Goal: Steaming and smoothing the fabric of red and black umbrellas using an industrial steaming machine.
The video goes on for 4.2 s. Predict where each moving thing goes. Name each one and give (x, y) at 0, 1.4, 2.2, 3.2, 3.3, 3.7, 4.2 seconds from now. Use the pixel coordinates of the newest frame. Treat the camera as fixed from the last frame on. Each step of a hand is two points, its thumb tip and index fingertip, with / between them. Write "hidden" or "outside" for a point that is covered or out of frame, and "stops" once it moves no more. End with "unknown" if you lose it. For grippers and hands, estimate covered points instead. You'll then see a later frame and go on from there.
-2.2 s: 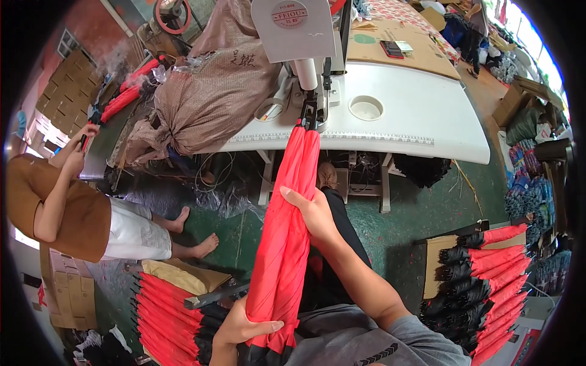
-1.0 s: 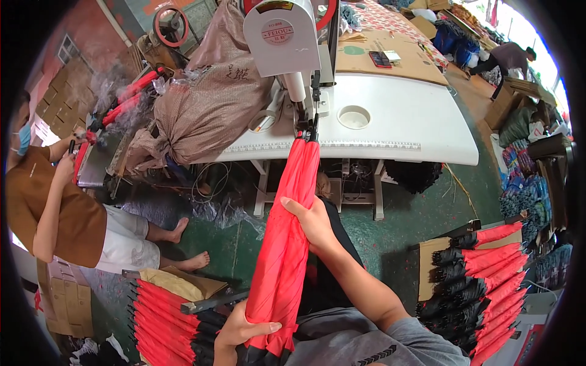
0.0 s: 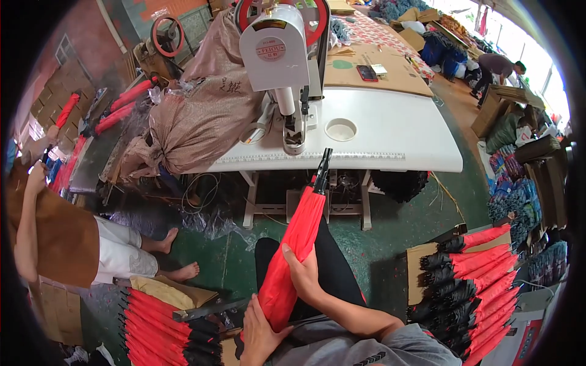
pair of red and black umbrellas: (291, 261) (169, 365) hidden hidden hidden hidden hidden
left hand: (290, 328)/(253, 296) outside (163, 335)/(157, 335) (263, 284)/(262, 276) (262, 283)/(262, 275) (261, 283)/(260, 276) (257, 276)/(257, 271)
right hand: (285, 246)/(292, 236) (273, 266)/(271, 258) (265, 271)/(263, 263) (428, 219)/(385, 263) (436, 217)/(387, 260) (432, 237)/(391, 252) (327, 232)/(331, 220)

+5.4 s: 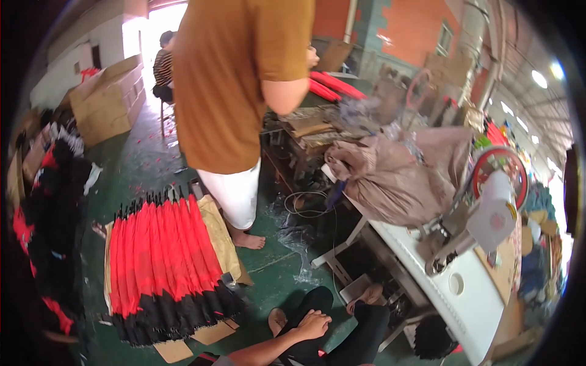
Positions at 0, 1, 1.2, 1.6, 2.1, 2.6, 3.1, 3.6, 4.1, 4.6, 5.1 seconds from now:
pair of red and black umbrellas: hidden hidden hidden hidden hidden (456, 301) (379, 288) (370, 290) (379, 293) (384, 286) (367, 276)
left hand: (327, 325)/(329, 322) (331, 325)/(332, 323) (331, 325)/(332, 323) (331, 325)/(332, 323) (338, 329)/(340, 327) outside/(421, 349) (359, 352)/(364, 326) (345, 351)/(351, 326) (349, 352)/(359, 329) (348, 358)/(354, 325) (320, 348)/(325, 314)
right hand: outside outside outside outside outside outside/(427, 356) (382, 345)/(395, 317) (373, 314)/(372, 297) (370, 324)/(372, 301) (366, 321)/(374, 302) (369, 294)/(370, 272)

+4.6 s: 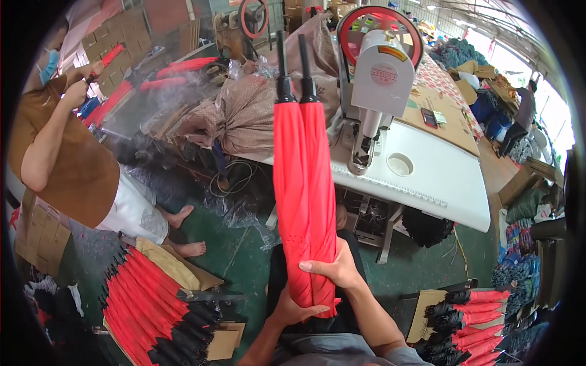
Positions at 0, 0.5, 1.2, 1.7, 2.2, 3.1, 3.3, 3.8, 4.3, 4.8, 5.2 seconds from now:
pair of red and black umbrellas: (307, 215) (282, 225) (335, 249) (343, 245) (342, 253) (348, 256) (347, 257) (347, 262) (312, 272) (229, 315) (158, 335)
left hand: (326, 303)/(310, 268) (278, 312)/(262, 276) (294, 339)/(289, 301) (297, 333)/(292, 296) (296, 332)/(294, 298) (298, 335)/(298, 304) (300, 335)/(299, 303) (302, 335)/(300, 301) (285, 358)/(276, 321) (282, 354)/(234, 337) (222, 352)/(185, 345)
right hand: (302, 264)/(303, 238) (267, 241)/(262, 216) (323, 225)/(319, 221) (328, 217)/(323, 214) (327, 217)/(321, 215) (331, 224)/(329, 219) (331, 224)/(329, 219) (333, 224)/(330, 218) (305, 260)/(306, 253) (240, 279)/(242, 266) (228, 308)/(224, 299)

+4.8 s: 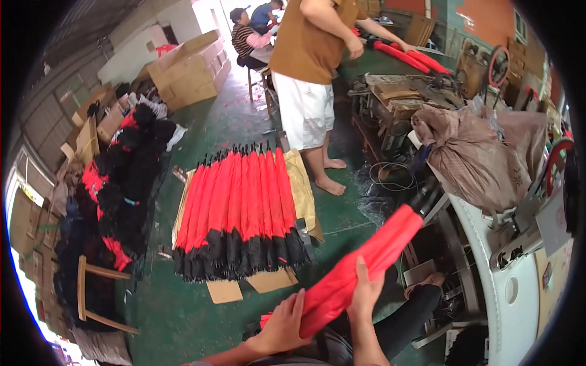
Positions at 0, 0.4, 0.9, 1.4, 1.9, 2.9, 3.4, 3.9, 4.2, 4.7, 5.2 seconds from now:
pair of red and black umbrellas: (346, 279) (267, 237) (236, 215) (277, 209) (287, 211) (287, 211) (287, 211) (287, 211) hidden hidden hidden
left hand: (315, 336)/(305, 291) (279, 290)/(257, 257) (250, 232)/(224, 212) (277, 221)/(261, 204) (277, 236)/(268, 222) (298, 273)/(292, 244) (294, 264)/(287, 240) (302, 273)/(302, 260) (339, 284)/(343, 277) (381, 304)/(384, 301) (381, 303)/(384, 300)
right hand: (365, 260)/(373, 252) (326, 269)/(327, 259) (384, 292)/(381, 291) (385, 294)/(382, 293) (385, 295)/(381, 294) (387, 296)/(382, 296) (386, 297)/(382, 297) (388, 297)/(384, 296) (367, 303)/(367, 302) outside outside

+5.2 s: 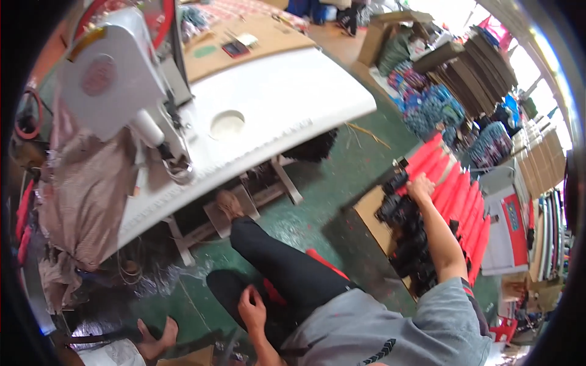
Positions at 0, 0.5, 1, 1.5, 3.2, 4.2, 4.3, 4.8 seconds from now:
pair of red and black umbrellas: (427, 181) (423, 182) (418, 177) (431, 186) (416, 191) (169, 343) (169, 336) (180, 301)
left hand: (254, 290)/(250, 286) (258, 289)/(254, 287) (253, 292)/(251, 288) (252, 288)/(250, 286) (264, 282)/(260, 276) (254, 328)/(225, 316) (259, 327)/(230, 316) (274, 320)/(249, 301)
right hand: (407, 182)/(418, 181) (402, 185)/(411, 186) (405, 183)/(409, 179) (412, 186)/(414, 189) (400, 200)/(397, 191) (230, 337)/(200, 304) (224, 332)/(196, 300) (237, 303)/(212, 282)

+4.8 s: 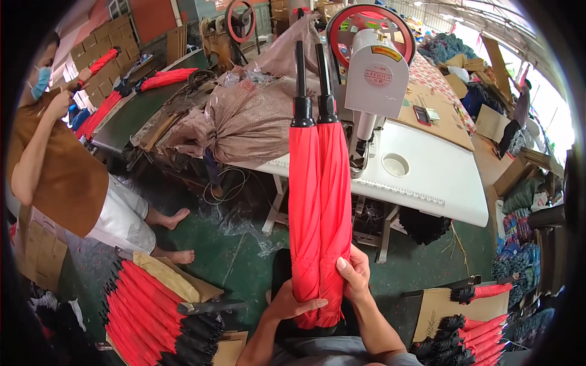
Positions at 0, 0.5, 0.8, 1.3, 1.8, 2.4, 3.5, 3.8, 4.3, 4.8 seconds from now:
pair of red and black umbrellas: (320, 224) (317, 227) (316, 221) (277, 212) (293, 283) (312, 267) (315, 269) (320, 269) (322, 267) (318, 280)
left hand: (326, 303)/(322, 277) (328, 304)/(324, 274) (332, 311)/(317, 277) (289, 306)/(269, 267) outside/(266, 327) (289, 344)/(289, 302) (282, 349)/(287, 309) (287, 344)/(291, 308) (289, 343)/(294, 307) (290, 357)/(291, 321)
right hand: (336, 262)/(328, 240) (307, 289)/(306, 256) (305, 276)/(308, 243) (268, 249)/(269, 214) (291, 260)/(291, 253) unknown

